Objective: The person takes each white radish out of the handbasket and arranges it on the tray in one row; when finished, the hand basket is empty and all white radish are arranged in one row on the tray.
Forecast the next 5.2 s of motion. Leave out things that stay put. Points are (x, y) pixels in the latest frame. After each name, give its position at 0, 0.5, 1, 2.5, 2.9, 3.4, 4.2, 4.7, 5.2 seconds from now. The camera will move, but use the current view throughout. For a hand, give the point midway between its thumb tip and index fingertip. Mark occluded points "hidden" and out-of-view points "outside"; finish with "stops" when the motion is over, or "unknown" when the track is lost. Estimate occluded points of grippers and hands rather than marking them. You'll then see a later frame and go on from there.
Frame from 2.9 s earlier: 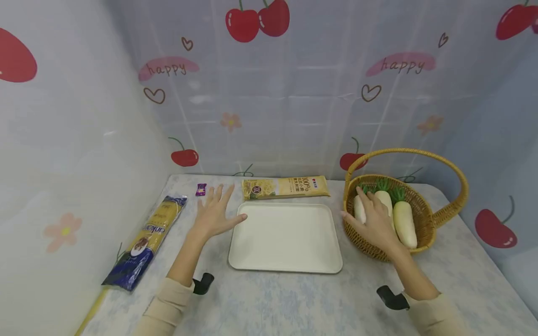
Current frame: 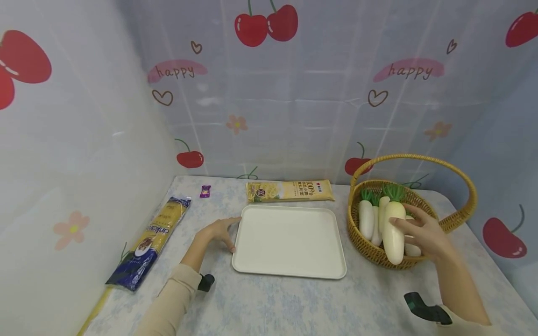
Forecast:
cream-white radish with green top: (394, 231) (372, 236) (340, 234) (253, 227) (251, 232) (249, 237) (252, 238) stops
right hand: (400, 211) (376, 214) (343, 211) (258, 210) (255, 215) (255, 220) (256, 221) (271, 224) (310, 217)

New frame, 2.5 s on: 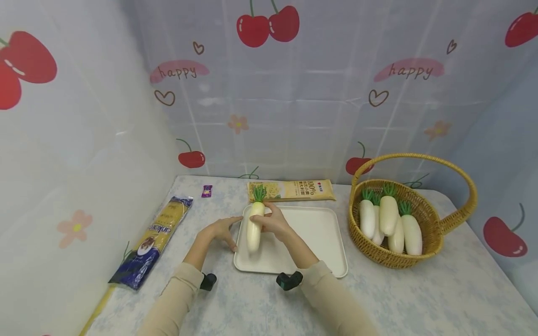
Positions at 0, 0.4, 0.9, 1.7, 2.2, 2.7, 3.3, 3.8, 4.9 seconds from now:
cream-white radish with green top: (255, 226) (253, 231) (251, 236) (254, 237) stops
right hand: (260, 210) (257, 215) (256, 219) (258, 220) (272, 223) (311, 216) (377, 200) (399, 203) (393, 208)

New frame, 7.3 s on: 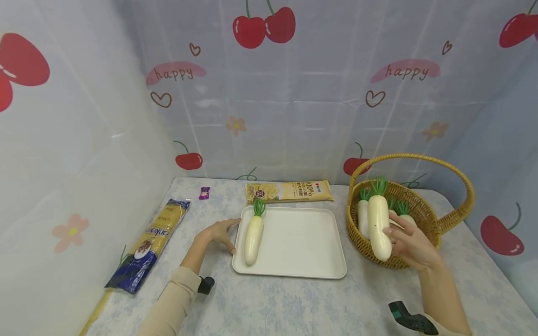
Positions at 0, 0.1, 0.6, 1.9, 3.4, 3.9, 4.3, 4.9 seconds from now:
cream-white radish with green top: (379, 227) (375, 229) (352, 229) (291, 226) (270, 239) (270, 242) stops
right hand: (388, 217) (382, 220) (357, 221) (296, 222) (274, 234) stops

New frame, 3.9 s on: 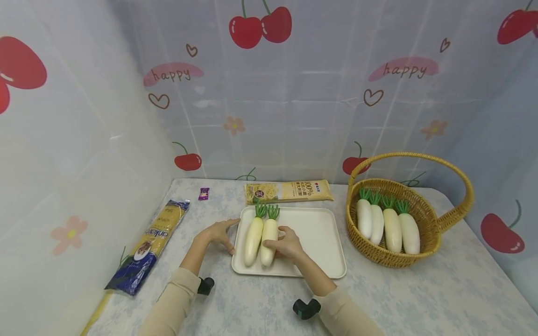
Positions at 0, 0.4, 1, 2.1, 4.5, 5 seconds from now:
right hand: (274, 235) (273, 235) (274, 231) (326, 224) (412, 222) (415, 218)

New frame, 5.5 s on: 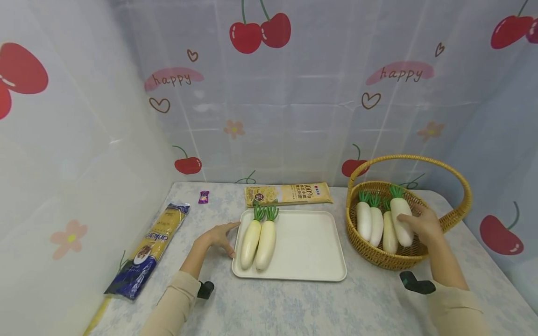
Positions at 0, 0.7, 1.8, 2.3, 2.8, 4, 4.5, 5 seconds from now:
white radish with green top: (402, 221) (384, 220) (329, 239) (301, 245) (291, 247) (283, 251) stops
right hand: (409, 209) (389, 206) (334, 225) (306, 233) (297, 235) (291, 236) (339, 210) (363, 198)

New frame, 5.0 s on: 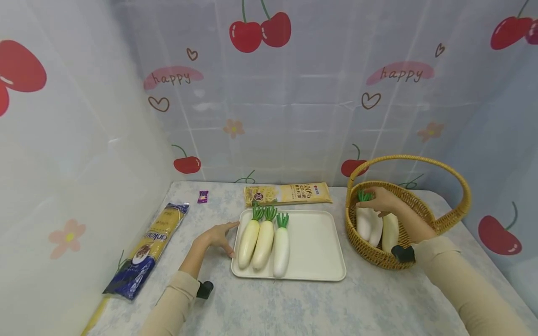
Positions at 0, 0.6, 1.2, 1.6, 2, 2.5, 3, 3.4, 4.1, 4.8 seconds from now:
white radish with green top: (363, 221) (364, 221) (366, 222) (371, 215) (374, 216) (371, 222) (358, 237) (340, 244) (311, 247) (297, 251)
right hand: (363, 198) (361, 207) (363, 207) (370, 206) (375, 202) (375, 206) (361, 219) (343, 224) (313, 233) (301, 236)

